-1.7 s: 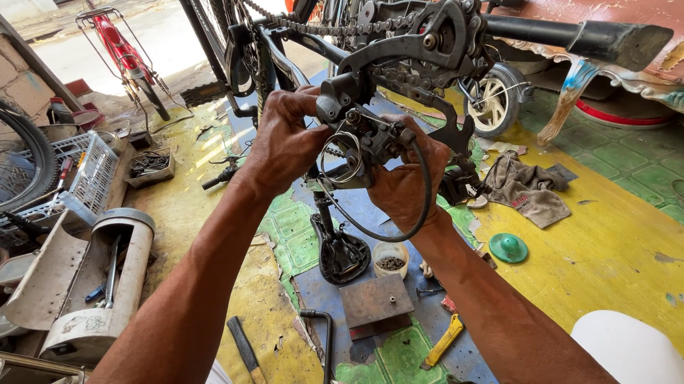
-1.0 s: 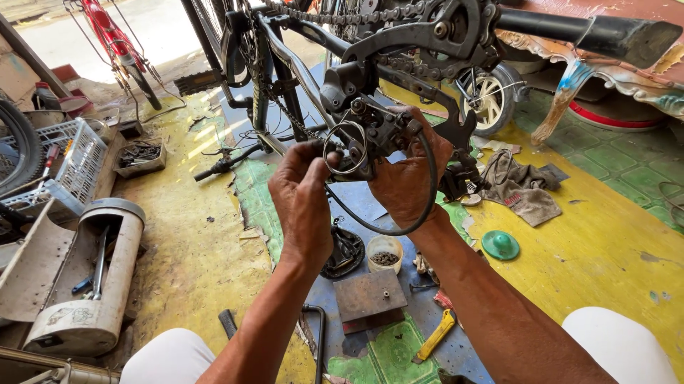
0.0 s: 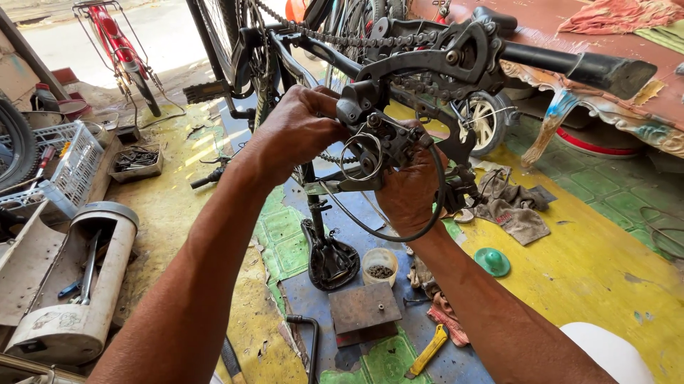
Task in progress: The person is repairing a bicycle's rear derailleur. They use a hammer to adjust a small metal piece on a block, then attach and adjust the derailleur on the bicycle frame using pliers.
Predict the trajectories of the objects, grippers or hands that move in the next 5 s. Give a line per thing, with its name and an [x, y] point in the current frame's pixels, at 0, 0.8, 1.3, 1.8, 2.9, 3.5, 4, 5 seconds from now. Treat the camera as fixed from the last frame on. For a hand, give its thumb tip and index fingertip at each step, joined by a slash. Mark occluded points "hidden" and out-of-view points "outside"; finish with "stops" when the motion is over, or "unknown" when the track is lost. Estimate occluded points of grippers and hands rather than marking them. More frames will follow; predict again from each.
black rear derailleur: [381, 115] [384, 113] [385, 114] [387, 107] [388, 106] [390, 108] [387, 107] [399, 109]
bicycle chain: [358, 42] [358, 42] [358, 42] [363, 37] [357, 19] [362, 24] [361, 49] [371, 30]
left hand: [355, 131]/[358, 129] [366, 129]/[374, 124] [363, 128]/[373, 115] [367, 128]/[377, 118] [365, 135]/[376, 124] [368, 137]/[364, 143] [364, 135]/[364, 145] [370, 134]/[376, 117]
right hand: [367, 141]/[381, 130] [371, 146]/[384, 132] [429, 123]/[420, 115] outside outside outside/[429, 11] outside/[454, 16] [459, 96]/[463, 107]

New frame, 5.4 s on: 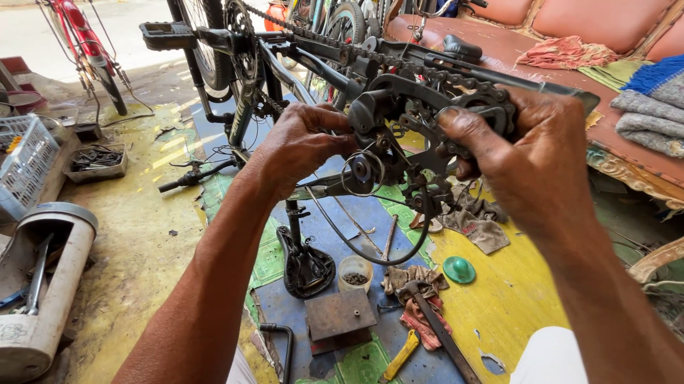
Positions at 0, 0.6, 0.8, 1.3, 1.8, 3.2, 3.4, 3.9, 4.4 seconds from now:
black rear derailleur: [389, 126] [381, 126] [377, 122] [374, 121] [373, 122] [371, 120] [370, 120] [371, 120] [372, 125]
bicycle chain: [369, 53] [362, 49] [354, 42] [351, 21] [345, 28] [317, 45] [315, 43] [328, 25] [339, 34]
left hand: [361, 144]/[366, 129] [354, 150]/[352, 155] [347, 151]/[357, 153] [354, 155]/[363, 151] [350, 154]/[355, 156] [352, 152]/[361, 144] [345, 149]/[360, 142] [341, 152]/[355, 144] [355, 160]/[359, 150]
right hand: [448, 115]/[457, 132] [448, 86]/[437, 90] [436, 69]/[432, 87] [452, 45]/[423, 52] [493, 82]/[430, 45] outside/[364, 8] outside/[360, 10] [458, 9]/[389, 7] [481, 59]/[451, 94]

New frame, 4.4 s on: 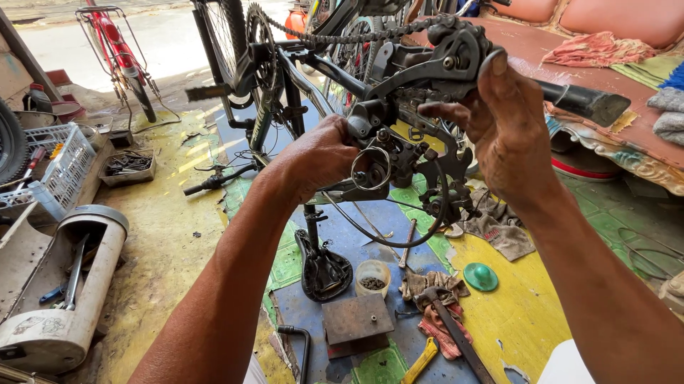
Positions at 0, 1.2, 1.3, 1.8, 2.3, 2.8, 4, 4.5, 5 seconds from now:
black rear derailleur: [391, 127] [387, 132] [388, 132] [386, 130] [386, 133] [387, 134] [387, 131] [387, 131] [399, 150]
bicycle chain: [358, 38] [369, 65] stops
left hand: [375, 162]/[379, 152] [376, 147]/[375, 162] [375, 149]/[379, 159] [368, 147]/[373, 154] [370, 156]/[377, 154] [372, 153]/[380, 155] [382, 154]/[383, 159] [384, 149]/[375, 172] [390, 142]/[388, 155]
right hand: [502, 57]/[472, 94] [407, 165]/[404, 157] [409, 164]/[406, 156] [408, 164]/[406, 152] [397, 161]/[406, 157] [402, 167]/[412, 166] [395, 162]/[407, 163] [395, 184]/[400, 183] [393, 239]/[393, 244]

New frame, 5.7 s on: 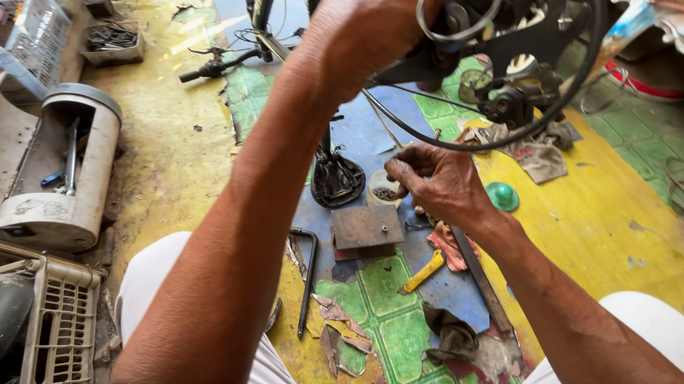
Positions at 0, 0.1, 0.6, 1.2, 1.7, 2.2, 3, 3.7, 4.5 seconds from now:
black rear derailleur: [481, 21] [485, 17] [533, 2] outside outside outside outside outside [581, 223]
left hand: [438, 1]/[431, 9] [442, 9]/[437, 11] outside/[467, 9] [432, 5]/[427, 19] [433, 4]/[437, 18] [441, 7]/[445, 14] [449, 0]/[445, 12] outside [536, 226]/[586, 217]
right hand: [391, 167]/[391, 169] [384, 173]/[384, 175] [377, 171]/[378, 169] [410, 161]/[413, 158] [427, 157]/[427, 152] [427, 159]/[428, 155] [447, 167]/[446, 167] [488, 184]/[490, 190] outside

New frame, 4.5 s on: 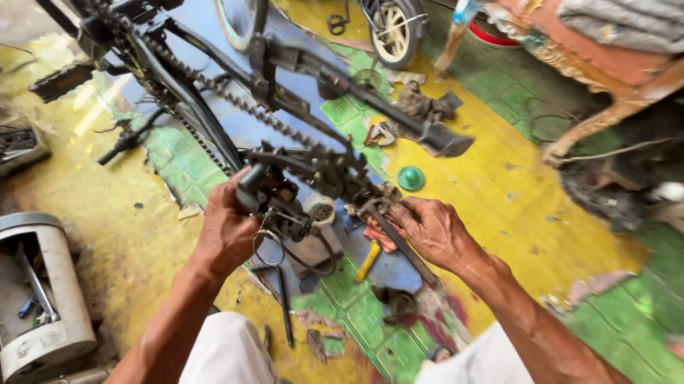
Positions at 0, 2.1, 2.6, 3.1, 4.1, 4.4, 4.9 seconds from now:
black rear derailleur: [283, 192] hidden hidden hidden [233, 124] [226, 96] [204, 52]
pliers with green and yellow handles: hidden hidden hidden hidden [517, 173] [308, 130] [255, 94]
right hand: [396, 210]/[399, 214] outside outside outside [512, 194]/[490, 171] [306, 136]/[307, 136] [261, 102]/[249, 103]

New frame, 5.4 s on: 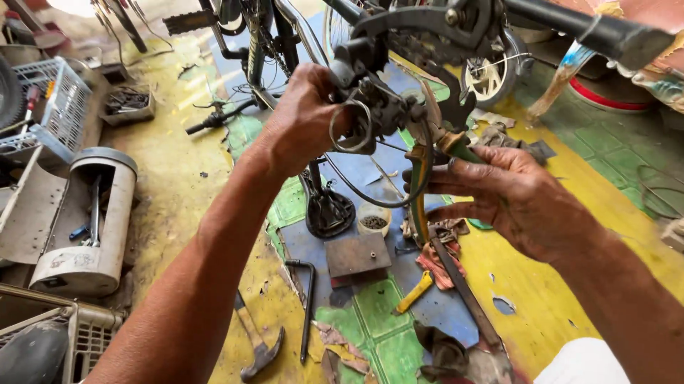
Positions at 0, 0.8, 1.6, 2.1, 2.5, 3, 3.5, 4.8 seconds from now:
black rear derailleur: [376, 83] [358, 79] [359, 87] [360, 85] [358, 87] [358, 88] [349, 87] [354, 84]
pliers with green and yellow handles: [436, 151] [445, 162] [448, 161] [453, 165] [440, 184] [435, 173] [435, 170] [417, 173]
left hand: [369, 104]/[362, 119] [354, 98]/[341, 120] [348, 115]/[349, 124] [356, 109]/[344, 124] [350, 109]/[341, 125] [342, 118]/[335, 130] [348, 108]/[340, 120] [354, 101]/[337, 119]
right hand: [462, 165]/[430, 163] [462, 130]/[444, 156] [459, 129]/[425, 147] [472, 145]/[429, 155] [464, 167]/[424, 173] [453, 157]/[420, 167] [447, 157]/[417, 179] [415, 174]/[412, 180]

